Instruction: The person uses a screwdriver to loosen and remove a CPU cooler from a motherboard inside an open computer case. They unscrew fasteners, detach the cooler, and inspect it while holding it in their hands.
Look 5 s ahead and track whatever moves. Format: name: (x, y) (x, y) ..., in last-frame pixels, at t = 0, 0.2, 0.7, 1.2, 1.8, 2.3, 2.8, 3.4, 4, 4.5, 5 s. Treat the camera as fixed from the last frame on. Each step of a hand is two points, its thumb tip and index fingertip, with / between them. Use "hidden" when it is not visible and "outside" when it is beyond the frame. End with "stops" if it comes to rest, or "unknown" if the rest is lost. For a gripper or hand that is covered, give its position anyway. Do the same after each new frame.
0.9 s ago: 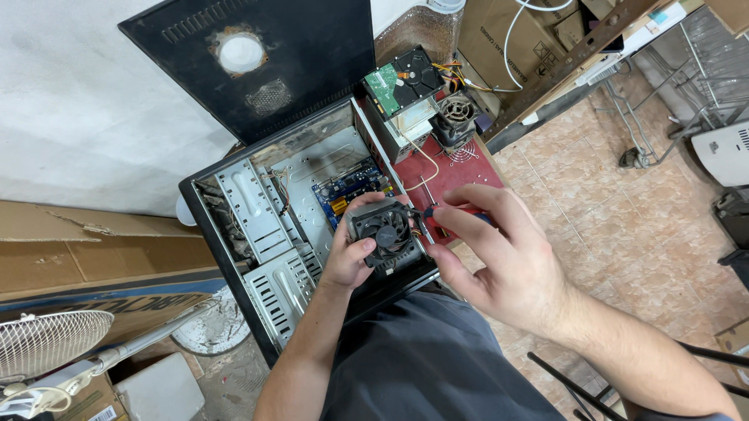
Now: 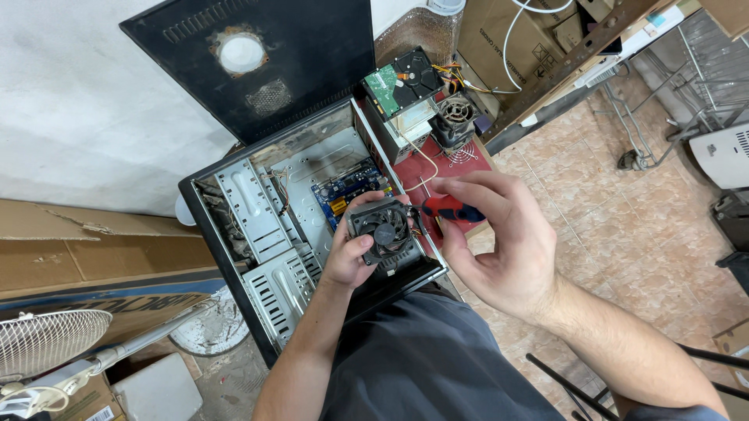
CPU cooler with black fan and metal heatsink: (383, 233) (383, 232) (382, 232) (358, 209) (360, 206) (368, 206) (380, 209) (378, 206) (371, 200) (370, 200) (376, 205)
red and blue screwdriver: (442, 208) (442, 211) (435, 216) (462, 216) (488, 214) (485, 193) (453, 166) (424, 163) (407, 134) (424, 134) (403, 132)
left hand: (373, 240)/(383, 197) (372, 239)/(382, 196) (371, 239)/(382, 196) (327, 200)/(378, 190) (325, 192)/(389, 189) (335, 201)/(383, 189) (350, 206)/(390, 195) (349, 201)/(386, 195) (342, 193)/(389, 187) (341, 191)/(391, 183) (352, 193)/(400, 190)
right hand: (450, 219)/(448, 184) (463, 231)/(449, 191) (437, 227)/(441, 199) (465, 234)/(490, 189) (502, 205)/(495, 183) (467, 200)/(457, 183) (449, 133)/(453, 106) (423, 125)/(425, 106) (399, 89)/(398, 47) (428, 88)/(438, 60) (416, 90)/(391, 45)

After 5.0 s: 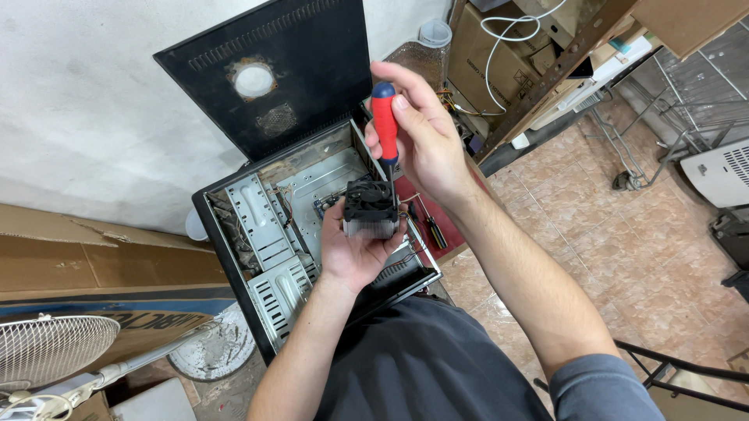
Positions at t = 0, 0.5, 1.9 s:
red and blue screwdriver: (387, 137) (397, 143) (404, 207)
right hand: (396, 101)/(376, 67) (394, 105)/(394, 86) (378, 245)/(379, 184)

